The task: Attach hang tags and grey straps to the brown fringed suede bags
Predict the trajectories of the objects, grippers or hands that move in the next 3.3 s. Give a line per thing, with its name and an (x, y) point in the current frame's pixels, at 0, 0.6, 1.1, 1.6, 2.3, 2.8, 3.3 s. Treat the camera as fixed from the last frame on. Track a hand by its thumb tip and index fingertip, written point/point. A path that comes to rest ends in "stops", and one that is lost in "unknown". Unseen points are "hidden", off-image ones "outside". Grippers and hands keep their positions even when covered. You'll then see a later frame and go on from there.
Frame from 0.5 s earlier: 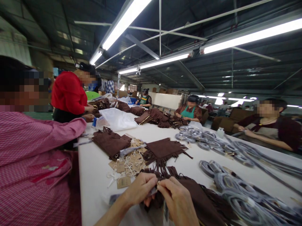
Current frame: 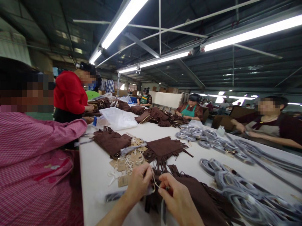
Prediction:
kraft hang tag with white string: (155, 183) (165, 213) (163, 214) (164, 217) (161, 223) hidden hidden
left hand: (151, 168)/(151, 178) (155, 169)/(157, 180) (155, 187)/(155, 189) (154, 186)/(155, 188) (151, 185)/(154, 184) (151, 178)/(150, 173) (153, 174)/(154, 158)
right hand: (163, 189)/(158, 185) (157, 180)/(154, 188) (159, 180)/(159, 191) (158, 180)/(158, 192) (160, 182)/(163, 193) (166, 201)/(163, 192) (167, 187)/(160, 176)

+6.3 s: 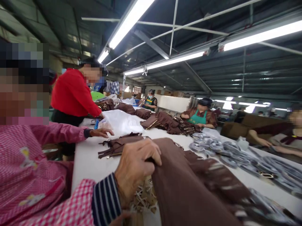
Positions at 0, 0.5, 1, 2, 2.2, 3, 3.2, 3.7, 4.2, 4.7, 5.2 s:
brown fringed suede bag: (189, 185) outside stops
brown fringed suede bag: hidden (184, 163) (211, 165) (235, 190) (242, 180) (239, 221) outside outside outside outside outside
left hand: (150, 163)/(161, 170) (140, 218)/outside (129, 219)/(136, 221) (208, 210)/(216, 212) (155, 185)/(160, 184) outside/(219, 216) outside outside outside outside unknown

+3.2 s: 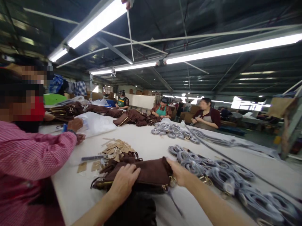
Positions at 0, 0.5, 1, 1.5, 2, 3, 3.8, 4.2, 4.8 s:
brown fringed suede bag: (146, 173) (146, 169) (139, 180) (150, 180) (145, 180) stops
coiled grey strap with gold clasps: hidden hidden hidden hidden hidden (230, 178) (197, 152) (193, 165) (179, 179)
left hand: (130, 178)/(140, 172) (131, 177)/(142, 169) (168, 209)/(168, 206) (128, 206)/(125, 210) outside (202, 206)/(204, 198) (196, 195)/(195, 178) (198, 185)/(194, 185) (187, 189)/(184, 191)
right hand: (162, 156)/(157, 163) (174, 177)/(166, 165) (170, 187)/(163, 173) (179, 179)/(173, 169) outside (273, 180)/(274, 185) (205, 154)/(206, 160) unknown

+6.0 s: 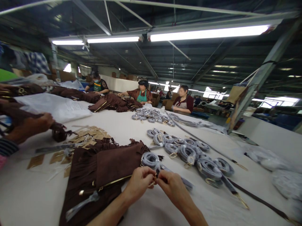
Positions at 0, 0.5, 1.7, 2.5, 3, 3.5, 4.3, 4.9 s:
brown fringed suede bag: (118, 164) (118, 164) (128, 160) (124, 156) (123, 157) (121, 156) stops
coiled grey strap with gold clasps: (151, 161) hidden (159, 204) (159, 204) (159, 204) (159, 207) (154, 199) (155, 198)
left hand: (153, 178)/(157, 178) (158, 168)/(161, 169) (126, 153)/(128, 157) (138, 163)/(144, 161) (139, 158)/(144, 155) (137, 160)/(142, 155) (140, 158)/(146, 155) (149, 167)/(151, 165)
right hand: (158, 179)/(158, 186) (157, 170)/(154, 173) (139, 173)/(140, 158) (146, 171)/(144, 160) (146, 170)/(143, 160) (145, 166)/(143, 171) (143, 160)/(140, 162) (157, 155)/(153, 155)

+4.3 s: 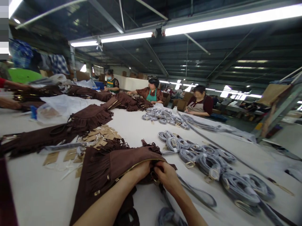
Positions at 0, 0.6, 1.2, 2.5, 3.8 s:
left hand: (153, 163)/(159, 161) (164, 177)/(166, 174) (166, 171)/(164, 174) (162, 166)/(163, 169) (156, 181)/(160, 174)
right hand: (156, 167)/(153, 169) (175, 165)/(169, 163) (172, 163)/(169, 165) (166, 167)/(162, 170) (168, 196)/(166, 191)

